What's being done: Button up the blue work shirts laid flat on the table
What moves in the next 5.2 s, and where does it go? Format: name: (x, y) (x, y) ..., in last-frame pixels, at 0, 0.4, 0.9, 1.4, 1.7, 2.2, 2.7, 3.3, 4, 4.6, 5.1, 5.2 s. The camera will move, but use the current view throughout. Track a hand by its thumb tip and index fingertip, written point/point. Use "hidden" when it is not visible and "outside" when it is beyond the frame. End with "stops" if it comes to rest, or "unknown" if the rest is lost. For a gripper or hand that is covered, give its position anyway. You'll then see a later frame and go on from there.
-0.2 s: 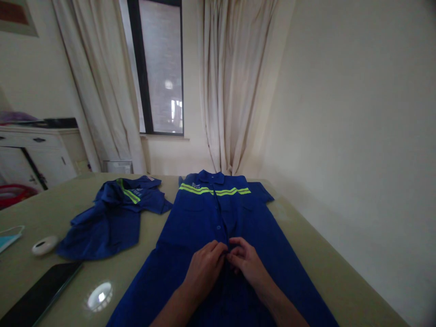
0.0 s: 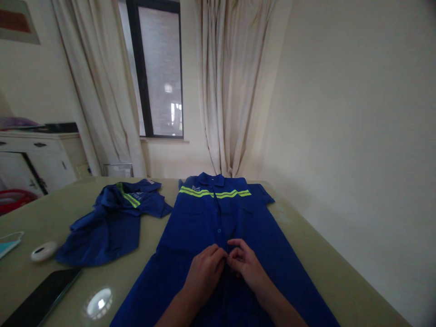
left hand: (220, 258)/(228, 261) (218, 260)/(228, 260) (217, 262)/(227, 261) (218, 262)/(223, 255) (218, 257)/(222, 260) (216, 260)/(222, 264) (215, 259)/(221, 262) (217, 257)/(226, 264) (220, 251)/(222, 251) (220, 257)/(228, 254) (217, 254)/(218, 264) (220, 257)/(219, 265)
right hand: (225, 257)/(227, 244) (234, 262)/(229, 261) (227, 270)/(227, 262) (234, 260)/(229, 259) (230, 252)/(227, 254) (229, 258)/(225, 259) (226, 260)/(220, 261) (224, 260)/(226, 264) (226, 257)/(224, 262) (224, 250)/(226, 257) (232, 265)/(227, 244) (234, 261)/(228, 244)

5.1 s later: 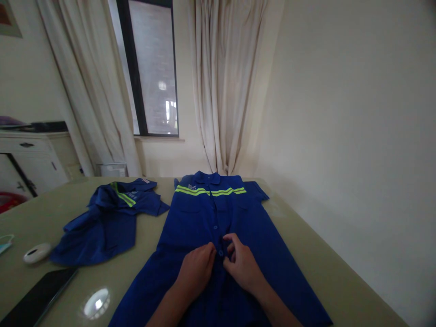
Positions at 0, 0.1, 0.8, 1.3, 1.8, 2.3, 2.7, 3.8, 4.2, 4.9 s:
blue work shirt with reflective stripes: (215, 233) (216, 232) (220, 251) stops
left hand: (213, 249)/(214, 258) (216, 251)/(215, 259) (214, 310)/(213, 321) (217, 256)/(221, 254) (217, 254)/(217, 254) (217, 253)/(221, 255) (217, 252)/(220, 254) (217, 253)/(221, 256) (219, 253)/(224, 256) (217, 251)/(225, 248)
right hand: (227, 259)/(222, 239) (229, 254)/(224, 239) (224, 253)/(223, 239) (233, 249)/(228, 248) (226, 259)/(226, 250) (226, 257)/(220, 251) (225, 248)/(223, 245) (229, 252)/(226, 250) (228, 251)/(224, 251) (223, 248)/(219, 250)

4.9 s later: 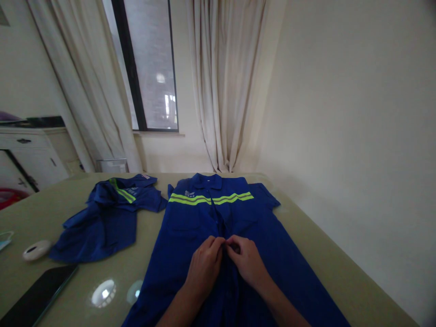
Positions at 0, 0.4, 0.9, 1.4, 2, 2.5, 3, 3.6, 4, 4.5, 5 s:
blue work shirt with reflective stripes: (223, 249) (223, 249) (223, 249) (224, 248) (219, 269) (220, 261) (220, 260) (219, 265) stops
left hand: (219, 248)/(227, 244) (217, 246)/(224, 244) (221, 248)/(224, 245) (216, 244)/(221, 248) (205, 272)/(210, 246) (213, 240)/(216, 238) (213, 239)/(219, 236) (212, 239)/(217, 230) (212, 240)/(216, 233) (212, 242)/(215, 237) (209, 241)/(215, 239)
right hand: (226, 245)/(221, 247) (226, 245)/(223, 247) (225, 246)/(224, 248) (225, 239)/(221, 245) (220, 258)/(222, 260) (226, 242)/(226, 246) (221, 239)/(216, 238) (220, 241)/(216, 241) (221, 237)/(217, 242) (218, 239)/(216, 239) (216, 240)/(215, 241)

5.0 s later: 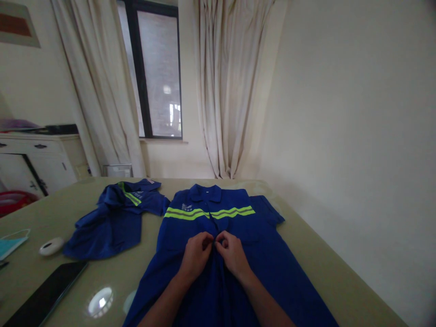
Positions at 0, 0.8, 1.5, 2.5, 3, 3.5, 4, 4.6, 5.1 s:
blue work shirt with reflective stripes: (217, 267) (217, 264) (217, 265) (218, 268) (218, 268) (218, 270) (216, 282) (217, 282) (216, 275)
left hand: (209, 244)/(215, 242) (211, 243)/(217, 245) (212, 242)/(217, 245) (213, 243)/(215, 244) (212, 245)/(214, 238) (213, 241)/(216, 244) (209, 261)/(213, 244) (206, 238)/(208, 238) (207, 236)/(211, 233)
right hand: (216, 243)/(215, 244) (219, 241)/(217, 246) (220, 242)/(218, 247) (217, 245)/(217, 243) (218, 238)/(218, 242) (218, 238)/(217, 242) (226, 254)/(219, 251) (226, 238)/(220, 239) (222, 241)/(221, 239)

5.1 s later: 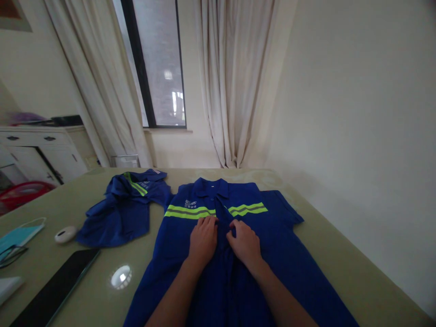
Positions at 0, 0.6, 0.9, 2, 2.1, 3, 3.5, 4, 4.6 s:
blue work shirt with reflective stripes: (225, 264) (223, 267) (223, 262) (224, 259) (224, 260) (221, 257) (222, 255) (224, 261) (224, 297)
left hand: (215, 226)/(220, 223) (210, 223)/(215, 222) (214, 219)/(220, 218) (218, 223)/(222, 222) (216, 223)/(221, 221) (219, 216)/(217, 218) (217, 219)/(222, 216) (217, 219)/(218, 222) (207, 262)/(217, 248)
right hand: (231, 232)/(230, 229) (226, 229)/(225, 223) (226, 218)/(224, 218) (224, 219)/(224, 223) (224, 221)/(223, 222) (222, 220)/(217, 220) (224, 219)/(223, 220) (225, 218)/(221, 215) (215, 235)/(222, 236)

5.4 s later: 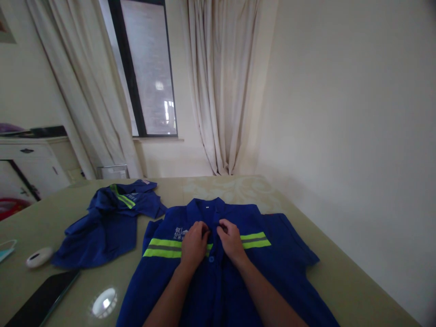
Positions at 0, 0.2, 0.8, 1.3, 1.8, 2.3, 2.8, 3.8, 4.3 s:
blue work shirt with reflective stripes: (217, 294) (216, 295) (216, 298) (216, 296) (216, 295) (216, 301) (215, 295) (227, 263) (223, 261)
left hand: (207, 230)/(208, 231) (207, 228)/(209, 228) (207, 229)/(211, 228) (210, 226)/(210, 228) (211, 228)/(211, 228) (209, 229)/(211, 229) (209, 226)/(212, 227) (166, 221)/(162, 222) (132, 199)/(129, 207)
right hand: (219, 227)/(215, 229) (214, 227)/(212, 226) (213, 229)/(208, 228) (213, 229)/(210, 232) (215, 226)/(214, 229) (215, 226)/(214, 228) (220, 223)/(215, 225) (213, 210)/(223, 197) (213, 207)/(227, 197)

